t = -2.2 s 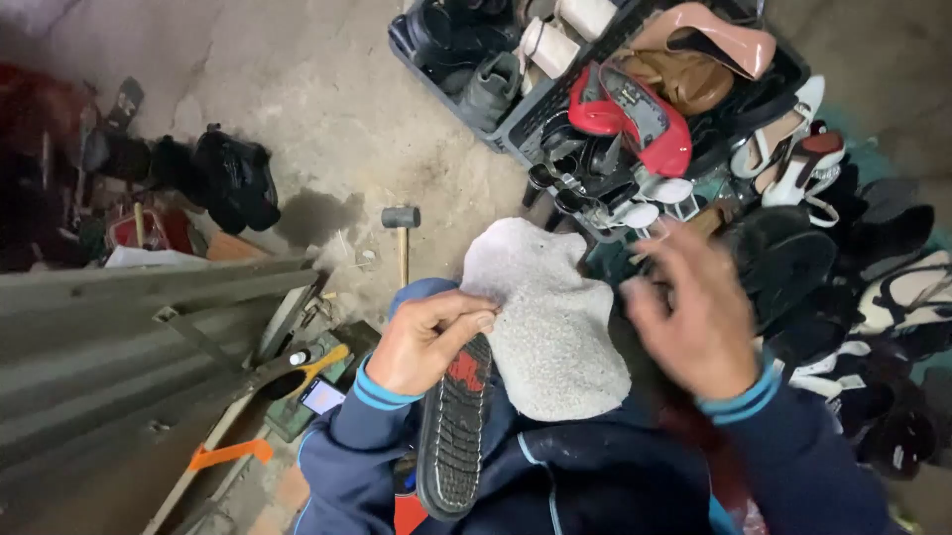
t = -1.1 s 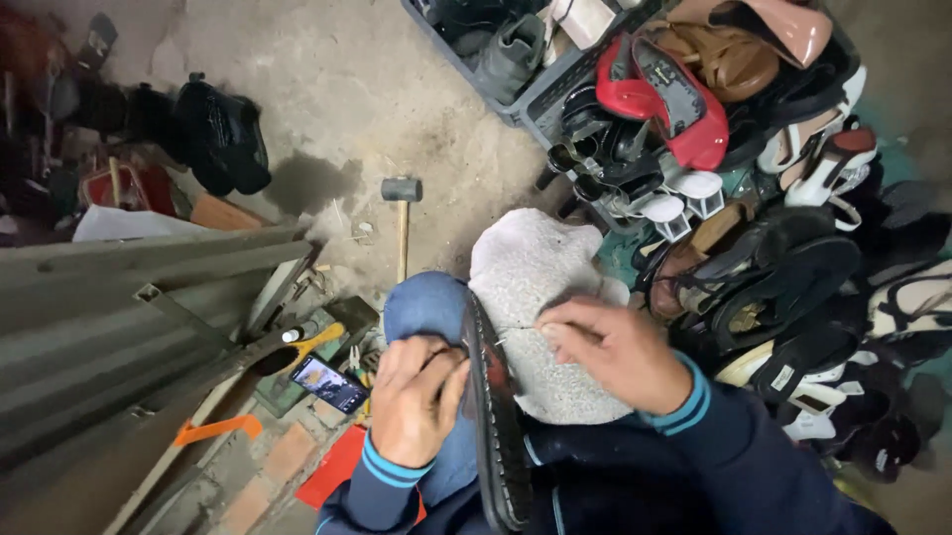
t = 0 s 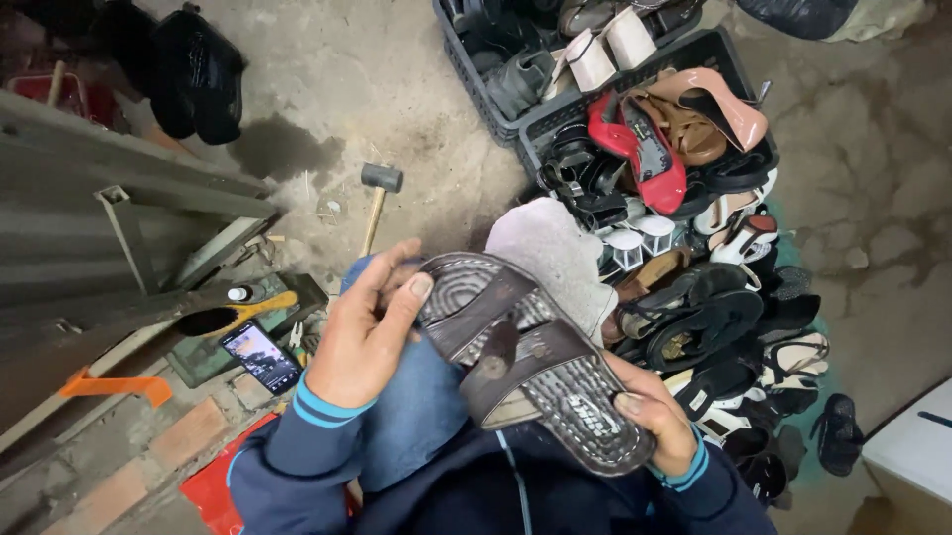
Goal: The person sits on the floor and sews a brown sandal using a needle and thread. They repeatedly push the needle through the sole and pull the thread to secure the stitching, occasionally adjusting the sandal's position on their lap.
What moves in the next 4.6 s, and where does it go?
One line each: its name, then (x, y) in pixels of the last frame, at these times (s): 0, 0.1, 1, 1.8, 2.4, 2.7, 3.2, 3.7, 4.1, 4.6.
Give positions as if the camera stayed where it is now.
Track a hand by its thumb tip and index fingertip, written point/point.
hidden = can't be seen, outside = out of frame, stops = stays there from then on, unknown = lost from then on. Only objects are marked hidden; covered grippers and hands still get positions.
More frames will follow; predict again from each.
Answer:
brown sandal: (528, 364) (527, 369) (535, 366) (500, 397) (509, 389) stops
dark sewing thread: hidden hidden hidden (546, 329) (539, 326) (544, 321) (537, 319) (534, 318) (529, 322) (525, 322)
left hand: (422, 284)/(422, 244) (423, 283)/(439, 256) (453, 325)/(460, 306) (484, 354)/(463, 360) (489, 349)/(470, 360) (486, 347)/(463, 362) (484, 355)/(472, 354) (490, 352)/(464, 356) stops
right hand: (622, 400)/(566, 356) (620, 402)/(559, 364) (580, 413)/(556, 370) (552, 345)/(534, 324) (526, 354)/(520, 331) (542, 347)/(529, 318) (543, 348)/(526, 329) (544, 344)/(524, 328) (535, 354)/(514, 335) (531, 356)/(506, 336)

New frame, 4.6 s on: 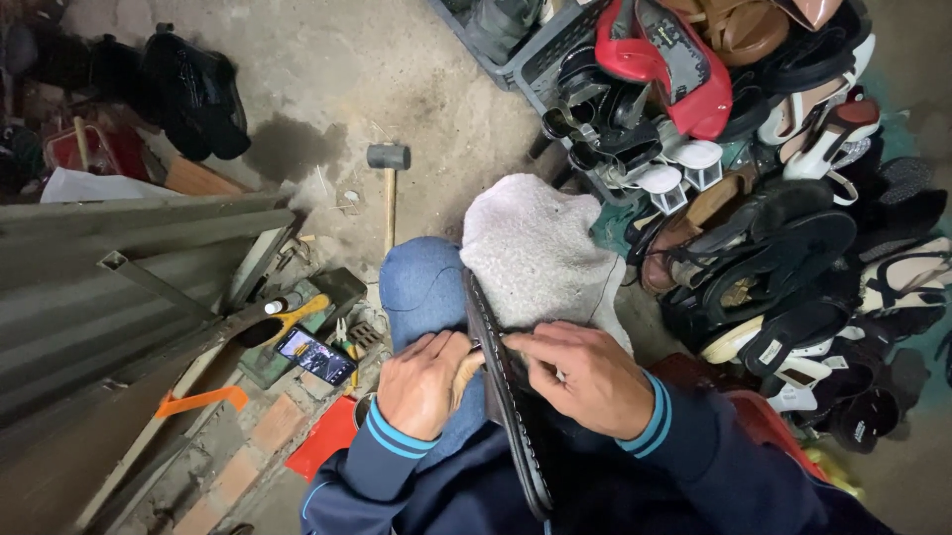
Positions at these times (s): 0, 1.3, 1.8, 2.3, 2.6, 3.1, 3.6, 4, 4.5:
brown sandal: (506, 392) (474, 393) (523, 380) (528, 369) (518, 378) (527, 390) (532, 386) (533, 380) (535, 373)
sewing awl needle: (476, 345) (424, 371) (478, 357) (476, 356) (476, 357) (474, 358) (482, 358) (475, 355) (469, 350)
dark sewing thread: (501, 337) (353, 342) (353, 342) (353, 342) (353, 342) (353, 342) (346, 336) (353, 332) (357, 321)
left hand: (487, 356)/(458, 360) (427, 383)/(413, 405) (482, 378)/(469, 391) (475, 377)/(469, 391) (475, 379)/(470, 387) (473, 380)/(467, 392) (479, 379)/(481, 368) (475, 365)/(500, 376) (500, 334)/(502, 319)
right hand: (530, 357)/(500, 339) outside/(443, 457) (539, 476)/(535, 426) (538, 456)/(532, 402) (524, 439)/(512, 404) (478, 349)/(477, 327) (494, 336)/(494, 338) (503, 334)/(498, 334) (512, 330)/(502, 334)

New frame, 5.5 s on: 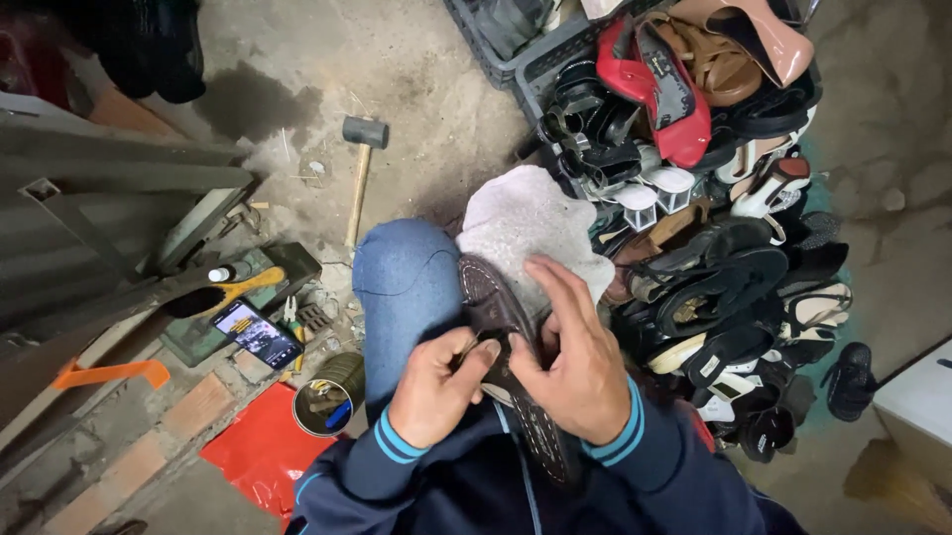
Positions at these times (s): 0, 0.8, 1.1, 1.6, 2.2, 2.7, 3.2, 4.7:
brown sandal: (515, 369) (500, 382) (500, 382) (469, 360) (462, 380) (496, 380) (492, 377) (540, 346)
sewing awl needle: (464, 354) (390, 400) (404, 391) (416, 400) (392, 411) (419, 417) (442, 362) (431, 349)
dark sewing thread: (414, 279) (514, 341) (520, 344) hidden hidden (519, 353) (407, 287) hidden
left hand: (492, 346)/(468, 380) (421, 370)/(390, 412) (437, 361)/(409, 403) (429, 387)/(437, 406) (429, 389)/(410, 435) (447, 397)/(451, 425) (456, 355)/(436, 374) (449, 351)/(457, 359)
right hand: (522, 340)/(525, 266) (536, 357)/(536, 337) (540, 348)/(582, 375) (456, 468)/(490, 449) (532, 384)/(504, 379) (545, 371)/(546, 400) (502, 512)/(535, 362) (603, 391)/(591, 356)

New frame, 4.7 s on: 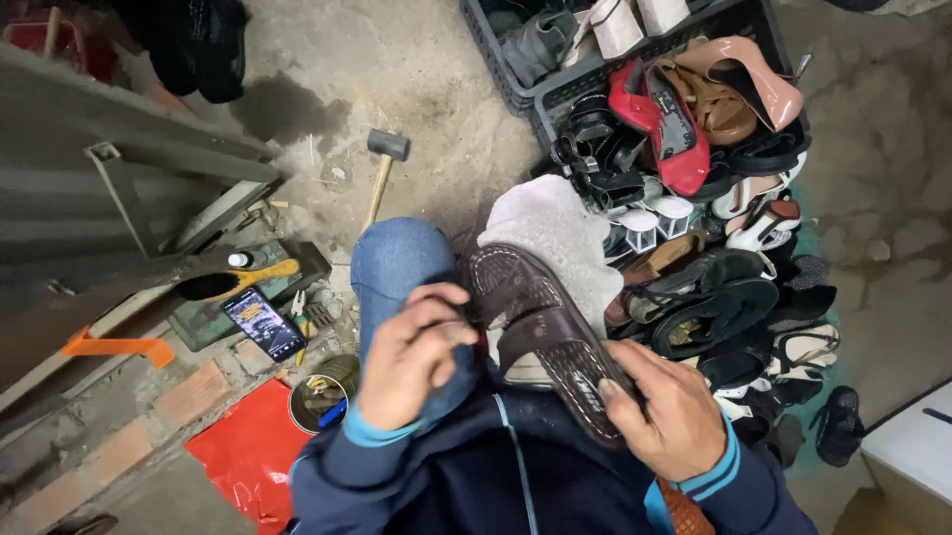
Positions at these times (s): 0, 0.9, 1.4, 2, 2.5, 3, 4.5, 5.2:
brown sandal: (546, 339) (482, 351) (482, 351) (534, 331) (561, 323) (569, 319) (577, 310) (496, 364)
sewing awl needle: (446, 330) (176, 412) (399, 353) (508, 335) (530, 324) hidden (547, 294) hidden
dark sewing thread: hidden (541, 305) (444, 307) hidden hidden hidden hidden (533, 319)
left hand: (463, 333)/(470, 341) (183, 375)/(208, 407) (427, 333)/(421, 296) (507, 337)/(514, 302) (527, 344)/(532, 303) (487, 331)/(510, 298) (533, 334)/(541, 294) (457, 334)/(481, 311)
right hand: (605, 379)/(593, 351) (695, 306)/(679, 310) (497, 310)/(512, 308) (547, 418)/(571, 318) (623, 362)/(599, 347) (653, 345)/(644, 364) (639, 319)/(632, 313) (555, 406)/(535, 326)

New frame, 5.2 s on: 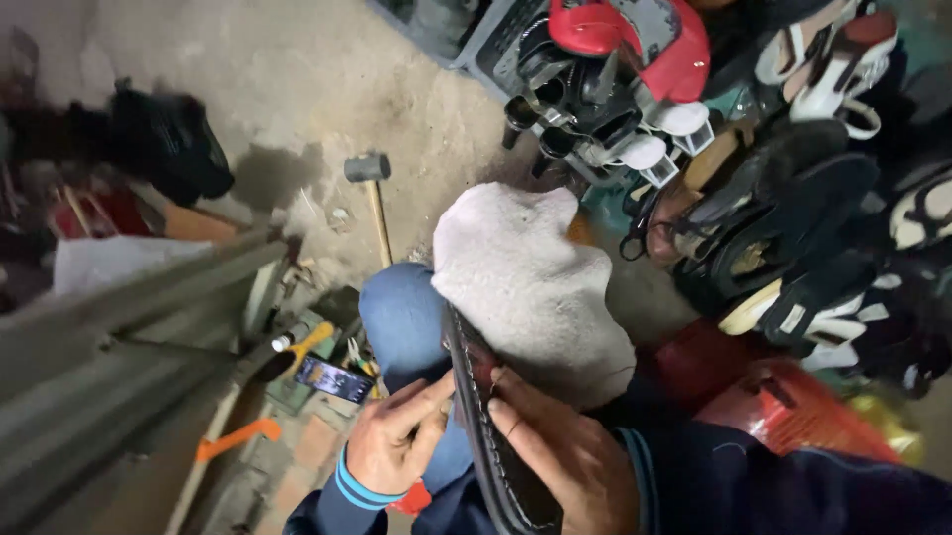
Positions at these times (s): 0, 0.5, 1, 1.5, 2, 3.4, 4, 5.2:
brown sandal: (488, 424) (498, 404) (505, 410) (508, 408) (512, 410) (488, 434) (490, 432) (508, 417)
dark sewing thread: (495, 383) hidden hidden hidden hidden (572, 390) (553, 374) (504, 372)
left hand: (438, 406)/(457, 370) (463, 389)/(475, 353) (469, 385)/(483, 350) (471, 385)/(481, 349) (466, 383)/(480, 347) (450, 408)/(467, 395) (451, 405)/(478, 393) (481, 410)/(490, 384)
right hand: (505, 524)/(490, 402) (568, 505)/(513, 380) (540, 444)/(519, 383) (537, 424)/(519, 381) (541, 426)/(522, 384) (616, 375)/(597, 357) (588, 509)/(564, 468) (521, 379)/(502, 369)

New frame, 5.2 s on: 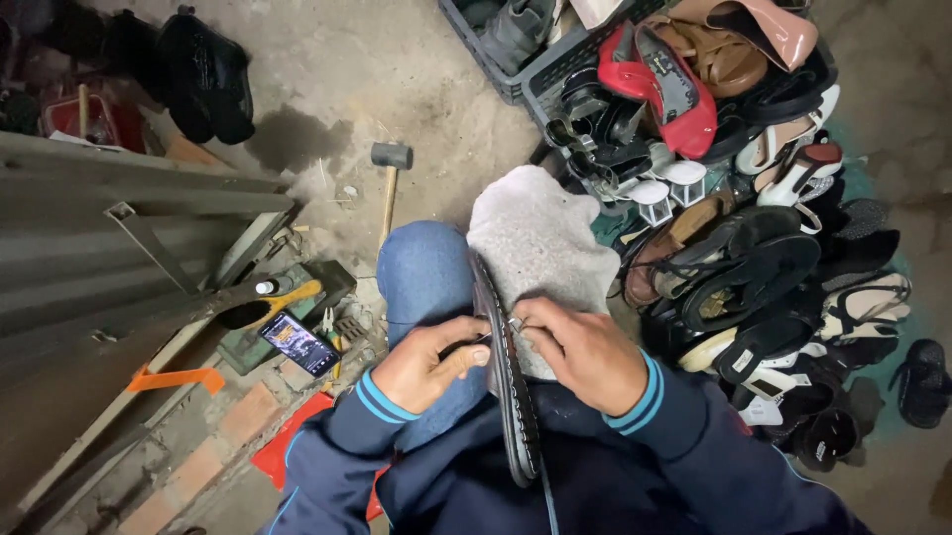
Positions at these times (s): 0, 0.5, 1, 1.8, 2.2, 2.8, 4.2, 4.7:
brown sandal: (506, 369) (511, 368) (493, 374) (505, 391) (511, 376) (512, 361) (529, 358) (526, 362)
sewing awl needle: (469, 345) (486, 339) (416, 374) (430, 368) (455, 379) (454, 339) (495, 333) (386, 418)
dark sewing thread: (513, 322) (518, 322) (435, 356) (418, 326) (421, 325) (424, 322) (428, 321) (449, 373)
left hand: (486, 352)/(497, 333) (503, 357)/(487, 342) (441, 392)/(388, 416) (455, 376)/(419, 398) (481, 375)/(438, 406) (480, 337)/(470, 364) (483, 331)/(487, 320) (409, 419)/(417, 410)
right hand: (531, 328)/(516, 315) (555, 334)/(525, 295) (530, 333)/(493, 303) (455, 347)/(448, 331) (477, 329)/(480, 331) (525, 340)/(518, 272) (584, 358)/(566, 353) (585, 346)/(583, 355)

